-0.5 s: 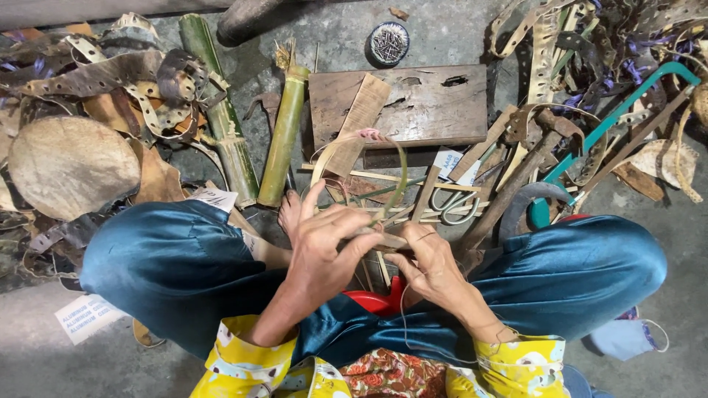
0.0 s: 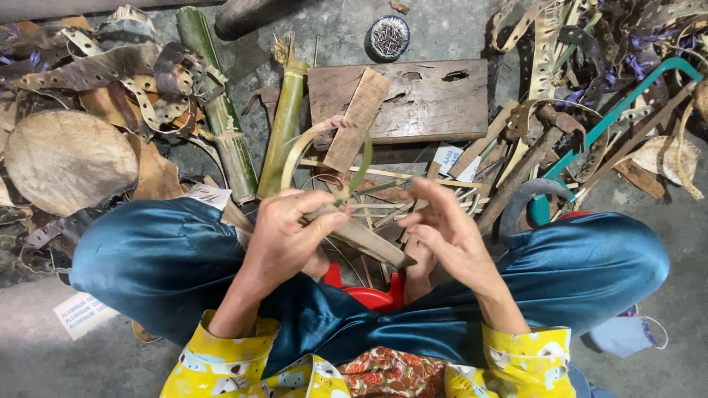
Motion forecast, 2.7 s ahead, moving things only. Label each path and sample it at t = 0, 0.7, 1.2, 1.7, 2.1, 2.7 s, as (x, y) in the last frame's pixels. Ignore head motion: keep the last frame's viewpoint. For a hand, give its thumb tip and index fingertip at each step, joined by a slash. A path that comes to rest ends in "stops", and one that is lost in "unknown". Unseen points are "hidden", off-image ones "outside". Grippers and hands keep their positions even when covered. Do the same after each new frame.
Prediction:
thin bamboo strip hoop: (326, 164) (364, 183) (356, 193) (355, 196) (326, 135) (335, 147)
wide brown wooden band: (368, 240) (397, 242) (391, 253) (375, 265) (378, 197) (374, 209)
left hand: (345, 216)/(342, 211) (384, 225)/(379, 230) (378, 231)/(380, 223) (384, 233)/(384, 221) (367, 171)/(360, 170) (364, 167)/(363, 185)
right hand: (415, 229)/(412, 180) (388, 215)/(386, 229) (386, 219)/(388, 227) (391, 216)/(396, 221) (374, 234)/(395, 166) (369, 237)/(375, 218)

